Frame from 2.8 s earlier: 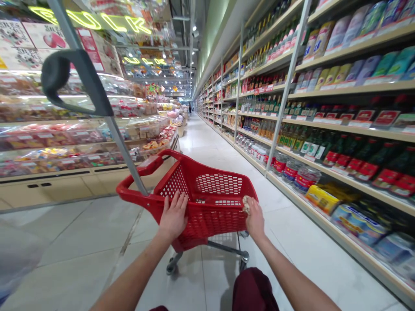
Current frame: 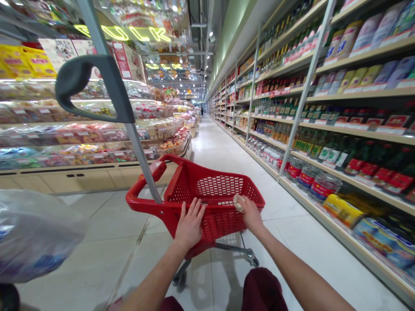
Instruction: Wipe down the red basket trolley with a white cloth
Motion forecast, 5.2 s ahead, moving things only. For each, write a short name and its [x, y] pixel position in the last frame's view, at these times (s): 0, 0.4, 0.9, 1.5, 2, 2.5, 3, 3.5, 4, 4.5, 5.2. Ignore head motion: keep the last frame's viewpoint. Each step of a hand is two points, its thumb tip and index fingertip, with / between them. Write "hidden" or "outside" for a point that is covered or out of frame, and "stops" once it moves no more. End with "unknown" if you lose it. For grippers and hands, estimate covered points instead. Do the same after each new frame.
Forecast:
white cloth: [238, 203] [257, 203] [233, 204] [235, 203] [202, 204] [176, 201] [136, 170] [134, 149] [166, 211] [172, 243] [201, 226]
left hand: [200, 225]/[205, 205] [200, 225]/[205, 205] [198, 223]/[204, 205] [200, 224]/[205, 205] [150, 218]/[147, 198] [147, 219]/[156, 199] [145, 220]/[157, 198] [142, 225]/[157, 198] [135, 229]/[155, 203] [137, 229]/[153, 204] [180, 223]/[185, 204]
right hand: [242, 210]/[232, 200] [251, 210]/[243, 199] [244, 210]/[236, 199] [235, 210]/[226, 198] [211, 209]/[203, 197] [184, 196]/[173, 190] [145, 180]/[135, 179] [149, 178]/[135, 174] [168, 223]/[157, 222] [174, 241]/[164, 238] [209, 230]/[198, 223]

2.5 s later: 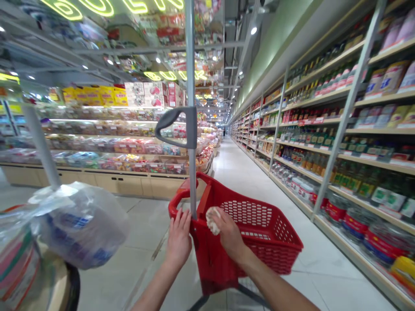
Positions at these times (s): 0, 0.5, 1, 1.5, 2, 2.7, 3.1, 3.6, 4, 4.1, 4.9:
white cloth: [213, 220] [186, 184] [188, 166] [200, 228] [201, 265] [231, 254] [245, 261] [267, 257] [278, 249] [279, 260] [295, 281]
left hand: [182, 233]/[191, 214] [181, 233]/[192, 212] [177, 237]/[192, 213] [172, 240]/[191, 218] [174, 240]/[189, 218] [211, 244]/[217, 225] [217, 249]/[222, 228] [241, 260]/[246, 240] [252, 261]/[257, 242] [255, 264]/[259, 243] [261, 264]/[266, 243]
right hand: [220, 217]/[210, 208] [193, 194]/[184, 192] [195, 194]/[185, 188] [201, 242]/[192, 238] [203, 264]/[193, 258] [239, 261]/[228, 249] [253, 266]/[242, 255] [274, 269]/[264, 253] [289, 271]/[277, 253] [288, 273]/[275, 257] [305, 284]/[291, 262]

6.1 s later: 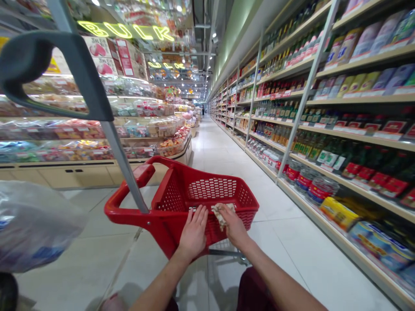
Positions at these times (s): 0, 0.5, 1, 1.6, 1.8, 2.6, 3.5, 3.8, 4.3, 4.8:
red basket trolley: [196, 209] [196, 209] [197, 208] [200, 212] [197, 221] [187, 230] [192, 237] [190, 235] [194, 243] [193, 241]
white cloth: [222, 213] [239, 208] [243, 206] [215, 212] [229, 214] hidden [250, 222] [250, 223] [243, 226] [237, 231]
left hand: [204, 232]/[208, 211] [202, 232]/[207, 210] [202, 230]/[206, 210] [194, 234]/[199, 211] [178, 241]/[182, 216] [176, 244]/[181, 217] [175, 262]/[180, 230] [174, 258]/[179, 229] [174, 264]/[180, 232] [169, 267]/[177, 236]
right hand: [235, 219]/[225, 206] [241, 214]/[234, 204] [243, 213]/[237, 201] [228, 216]/[221, 206] [232, 221]/[228, 209] unknown

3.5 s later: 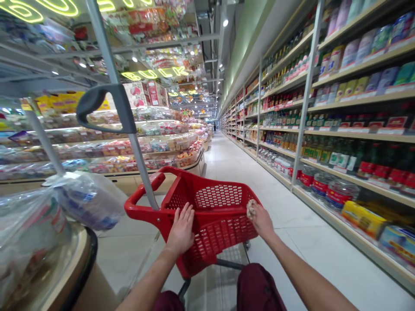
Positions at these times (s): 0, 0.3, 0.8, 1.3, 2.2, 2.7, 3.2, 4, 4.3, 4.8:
red basket trolley: [202, 216] [200, 215] [204, 220] [203, 218] [206, 220] [218, 221] [221, 221] [215, 216] [215, 215] [218, 215]
white cloth: [251, 209] [251, 210] [245, 212] [240, 216] [231, 213] [261, 220] [254, 216] [252, 211] [266, 209] [248, 210]
left hand: [190, 232]/[193, 210] [189, 229]/[193, 209] [189, 232]/[193, 211] [186, 233]/[191, 213] [189, 232]/[193, 213] [198, 235]/[198, 214] [204, 235]/[203, 213] [197, 234]/[202, 211] [199, 233]/[204, 211] [202, 232]/[206, 211]
right hand: [244, 212]/[237, 206] [250, 213]/[242, 208] [247, 212]/[243, 208] [240, 222]/[237, 207] [246, 220]/[236, 212] [252, 224]/[245, 214] [252, 224]/[244, 216] [263, 224]/[253, 211] [265, 220]/[257, 208] [262, 220]/[253, 209]

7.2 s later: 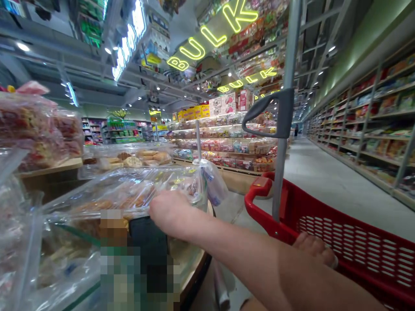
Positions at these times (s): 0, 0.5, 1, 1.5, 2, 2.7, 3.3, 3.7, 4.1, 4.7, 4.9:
red basket trolley: [334, 246] [381, 268] [350, 245] [329, 238] [333, 239] [330, 234] [338, 232] [342, 228] [338, 230] [345, 228] [346, 229]
white cloth: [333, 261] [333, 252] [290, 224] [288, 213] [295, 215] [296, 213] [335, 237] [312, 217] outside [410, 255] outside
right hand: [153, 213]/[154, 216] [148, 216]/[151, 217] [341, 235]/[325, 235] [359, 258]/[362, 268] [396, 266]/[394, 276] [401, 267]/[394, 273] [381, 254]/[373, 246] [311, 223]/[314, 208] outside/[393, 254] outside/[390, 251] outside/[395, 255]

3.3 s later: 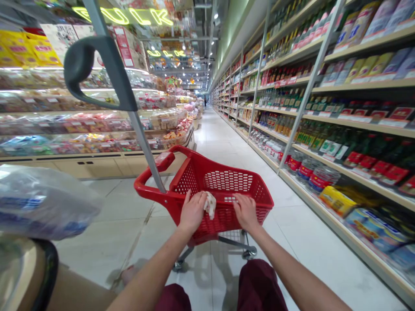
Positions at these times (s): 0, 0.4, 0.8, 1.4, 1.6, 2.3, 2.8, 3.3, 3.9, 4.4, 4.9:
red basket trolley: [213, 197] [213, 194] [211, 197] [214, 194] [215, 194] [211, 195] [212, 196] [208, 194] [202, 186] [201, 190] [201, 193]
white cloth: [209, 204] [195, 195] [246, 199] [243, 192] [245, 191] [231, 192] [248, 191] [249, 189] [249, 186] [250, 189] [247, 189]
left hand: [202, 201]/[206, 193] [188, 200]/[191, 194] [189, 198]/[191, 193] [197, 199]/[202, 193] [198, 199]/[203, 194] [193, 202]/[199, 194] [196, 204]/[200, 194] [188, 199]/[193, 191] [182, 191]/[186, 183] [184, 194]/[190, 187] [181, 196]/[188, 189]
right hand: [231, 201]/[229, 196] [193, 202]/[195, 186] [244, 207]/[237, 195] [244, 203]/[236, 193] [248, 205]/[238, 195] [241, 206]/[232, 194] [252, 206]/[243, 194] unknown

